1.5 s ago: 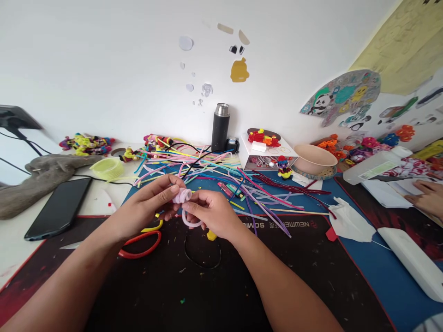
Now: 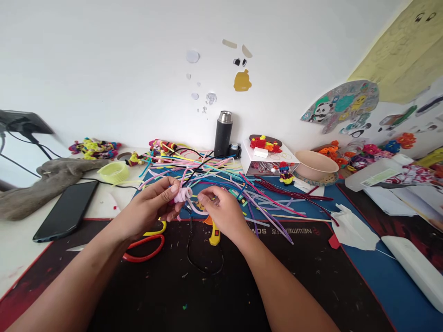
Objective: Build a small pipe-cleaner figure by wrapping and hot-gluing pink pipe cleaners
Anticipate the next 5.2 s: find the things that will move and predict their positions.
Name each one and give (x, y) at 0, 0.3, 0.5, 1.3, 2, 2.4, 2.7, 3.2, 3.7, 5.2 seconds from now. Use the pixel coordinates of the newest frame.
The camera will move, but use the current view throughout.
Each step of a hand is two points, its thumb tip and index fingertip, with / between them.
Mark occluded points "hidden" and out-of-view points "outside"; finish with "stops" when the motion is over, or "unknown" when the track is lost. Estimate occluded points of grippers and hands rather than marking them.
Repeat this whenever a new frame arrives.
pink pipe-cleaner figure: (183, 196) (182, 195) (185, 197) (190, 206) (191, 203) stops
left hand: (185, 186)/(178, 195) (183, 184)/(177, 192) (187, 188)/(180, 196) (196, 195)/(189, 203) (195, 190)/(189, 199) (197, 190)/(190, 200) (194, 188)/(189, 199) (192, 188)/(187, 196) (193, 187)/(188, 199) (195, 189)/(188, 199)
right hand: (196, 195)/(198, 198) (202, 192)/(204, 192) (197, 193)/(197, 195) (187, 202)/(196, 204) (191, 196)/(199, 198) (189, 199)/(197, 197) (191, 195)/(194, 196) (193, 196)/(189, 196) (198, 192)/(193, 196) (194, 194)/(196, 197)

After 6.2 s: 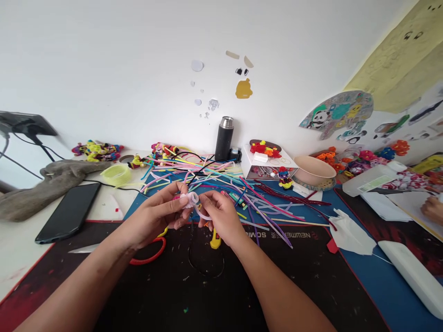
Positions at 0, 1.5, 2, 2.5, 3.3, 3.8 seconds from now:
left hand: (192, 197)/(186, 198) (195, 205)/(195, 202) (197, 203)/(199, 197) (196, 198)/(198, 190) stops
right hand: (197, 195)/(197, 201) (188, 204)/(197, 209) (195, 200)/(200, 207) (190, 206)/(192, 212) (190, 205)/(192, 211) (195, 202)/(198, 195)

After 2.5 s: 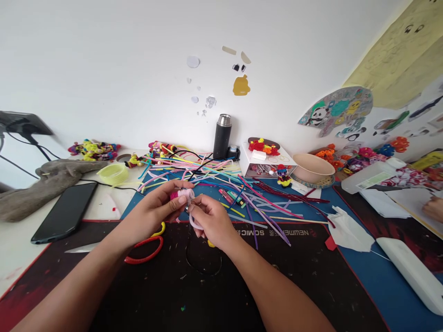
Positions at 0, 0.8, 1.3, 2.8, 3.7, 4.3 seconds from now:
left hand: (192, 196)/(194, 189) (189, 191)/(192, 190) (191, 190)/(193, 190) (199, 193)/(199, 197) (195, 190)/(197, 190) (189, 192)/(193, 188)
right hand: (186, 205)/(189, 210) (187, 204)/(189, 210) (192, 201)/(195, 194) (194, 201)/(198, 201) (194, 200)/(194, 196) (194, 198)/(193, 196)

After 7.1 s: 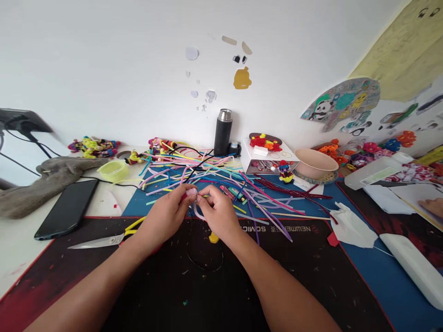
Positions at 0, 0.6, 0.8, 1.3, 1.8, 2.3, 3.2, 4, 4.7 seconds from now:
pink pipe-cleaner figure: (191, 194) (180, 186) (178, 184) (190, 193) (196, 203) (200, 207) (189, 191) (189, 190) (186, 188)
left hand: (196, 193)/(198, 193) (187, 184)/(188, 180) (184, 184)/(186, 179) (191, 194)/(195, 190) (191, 207)/(201, 196) (202, 212)/(200, 199) unknown
right hand: (197, 197)/(197, 201) (188, 204)/(185, 205) (194, 199)/(190, 198) (198, 197)/(197, 207) (202, 192)/(199, 198) (204, 189)/(201, 195) (196, 197)/(197, 211) (195, 200)/(196, 211) (210, 182)/(202, 188)

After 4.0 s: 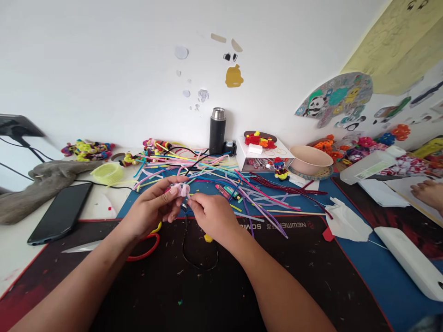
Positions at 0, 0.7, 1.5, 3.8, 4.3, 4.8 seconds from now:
pink pipe-cleaner figure: (182, 190) (179, 188) (132, 164) (161, 182) (176, 195) (178, 195)
left hand: (181, 187)/(187, 180) (184, 190)/(179, 198) (132, 161)/(132, 169) (160, 181)/(166, 176) (177, 193)/(181, 191) (182, 192)/(182, 191)
right hand: (189, 200)/(191, 211) (203, 181)/(196, 188) (204, 187)/(202, 196) unknown

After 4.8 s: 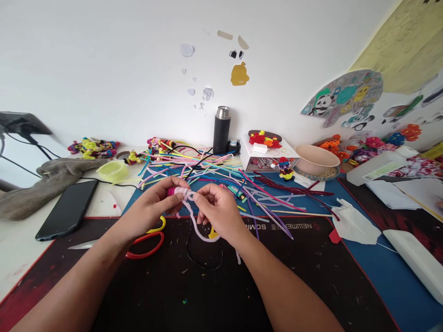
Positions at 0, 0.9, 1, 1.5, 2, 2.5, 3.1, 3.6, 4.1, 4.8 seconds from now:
pink pipe-cleaner figure: (183, 194) (166, 184) (168, 185) (156, 178) (151, 176) (166, 187) (166, 187) (152, 179) (152, 187) (158, 183)
left hand: (187, 191)/(187, 190) (172, 182)/(175, 180) (171, 184)/(176, 180) (157, 175)/(152, 183) (154, 176)/(159, 170) (172, 189)/(173, 183) (169, 184)/(169, 185) (151, 176)/(146, 180) (159, 191)/(159, 182) (164, 181)/(163, 181)
right hand: (190, 195)/(195, 201) (211, 178)/(217, 186) (214, 176)/(219, 184) (209, 186)/(211, 192) (201, 187)/(202, 190) (205, 178)/(207, 189) (212, 177)/(211, 183) (201, 190)/(196, 193) (211, 173)/(205, 192) (197, 191)/(200, 195)

